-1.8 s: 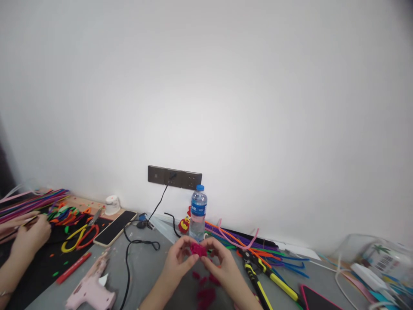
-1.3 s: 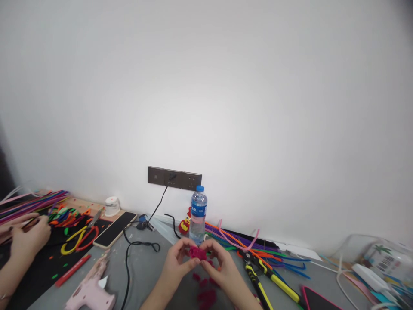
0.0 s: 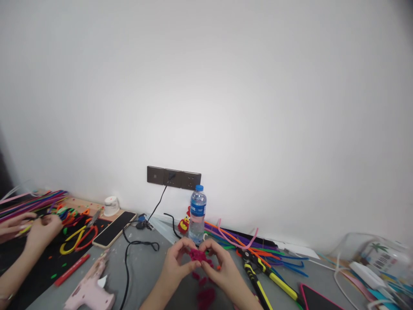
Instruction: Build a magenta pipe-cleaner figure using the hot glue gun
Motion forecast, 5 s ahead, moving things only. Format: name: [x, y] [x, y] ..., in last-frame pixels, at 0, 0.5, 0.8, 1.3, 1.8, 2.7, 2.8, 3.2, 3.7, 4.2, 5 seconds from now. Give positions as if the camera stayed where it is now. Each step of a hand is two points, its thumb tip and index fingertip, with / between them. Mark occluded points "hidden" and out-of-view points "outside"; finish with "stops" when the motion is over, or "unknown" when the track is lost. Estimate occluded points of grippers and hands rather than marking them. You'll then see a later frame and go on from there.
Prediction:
left hand: [200, 264]/[195, 253] [199, 261]/[196, 251] [198, 260]/[197, 246] [198, 255]/[198, 248] [198, 253]/[196, 248] [196, 255]/[198, 260] [192, 250]/[195, 257] [180, 236]/[188, 243] [187, 245]/[189, 248] [189, 245]/[189, 249] [192, 249]/[190, 253]
right hand: [202, 261]/[200, 255] [203, 262]/[199, 254] [200, 256]/[200, 254] [201, 258]/[202, 255] [203, 256]/[201, 254] [202, 254]/[204, 254] [203, 253]/[204, 253] [203, 252]/[203, 253] stops

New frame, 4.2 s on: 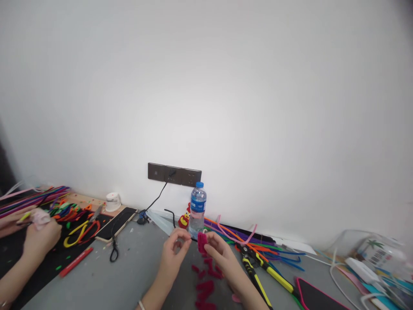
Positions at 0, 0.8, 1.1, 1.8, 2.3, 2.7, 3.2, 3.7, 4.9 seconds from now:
magenta pipe-cleaner figure: [202, 243] [201, 242] [202, 242] [201, 243] [201, 243] [199, 248] [200, 261] [192, 239] [201, 246]
left hand: [190, 239]/[190, 243] [192, 243]/[191, 247] [192, 242]/[188, 246] [191, 239]/[184, 245] [189, 247]/[189, 250] [196, 245]/[199, 241] [200, 267]/[205, 262] [194, 244]/[194, 235] [197, 253]/[197, 240]
right hand: [205, 244]/[204, 243] [204, 244]/[203, 242] [205, 244]/[203, 242] [204, 244]/[203, 243] [204, 245]/[203, 242] [203, 251]/[202, 247] [206, 261]/[201, 255] [202, 246]/[201, 234] [201, 246]/[200, 242]

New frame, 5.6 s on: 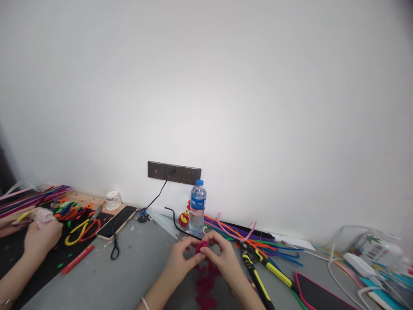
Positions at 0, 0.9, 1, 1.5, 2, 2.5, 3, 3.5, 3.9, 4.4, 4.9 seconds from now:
magenta pipe-cleaner figure: [201, 248] [202, 252] [202, 252] [199, 248] [184, 231] [185, 232] [187, 233] [195, 240] [197, 241] [199, 243] [193, 239]
short magenta pipe-cleaner piece: hidden hidden hidden hidden hidden hidden [210, 267] [202, 239] [201, 241] [202, 244] [205, 249]
left hand: [204, 254]/[204, 247] [201, 250]/[205, 258] [201, 250]/[207, 257] [199, 246]/[203, 247] [185, 226]/[184, 230] [186, 228]/[185, 232] [188, 230]/[188, 234] [196, 238]/[198, 238] [199, 240]/[199, 241] [200, 243]/[200, 244] [196, 237]/[196, 238]
right hand: [200, 247]/[204, 247] [203, 248]/[199, 245] [201, 251]/[199, 243] [212, 234]/[203, 232] [220, 229]/[217, 231] [209, 282]/[202, 280] [212, 272]/[206, 274] [203, 240]/[207, 250] [201, 243]/[203, 251] [202, 242]/[206, 249] [204, 256]/[208, 255]

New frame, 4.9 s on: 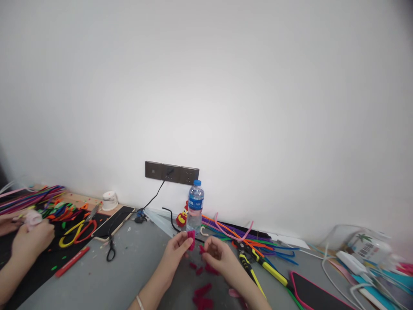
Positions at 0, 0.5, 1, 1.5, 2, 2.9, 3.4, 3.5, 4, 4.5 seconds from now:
right hand: [202, 256]/[205, 255] [205, 276]/[199, 274] [208, 290]/[201, 290] [209, 288]/[202, 277] [208, 277]/[202, 278] [208, 262]/[203, 261] [209, 280]/[203, 279] [209, 279]/[203, 279] [200, 296]/[197, 294] outside

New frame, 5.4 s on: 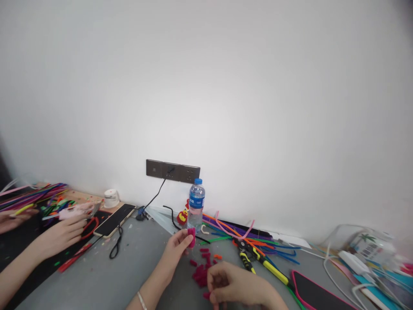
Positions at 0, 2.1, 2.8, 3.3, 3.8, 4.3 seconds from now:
magenta pipe-cleaner figure: [192, 237] [205, 250] [188, 234] [178, 224] [179, 226] [181, 226]
pink hot glue gun: [75, 212] hidden [172, 219] [217, 221] [212, 222] [210, 225]
left hand: [193, 235]/[194, 235] [207, 250]/[204, 252] unknown

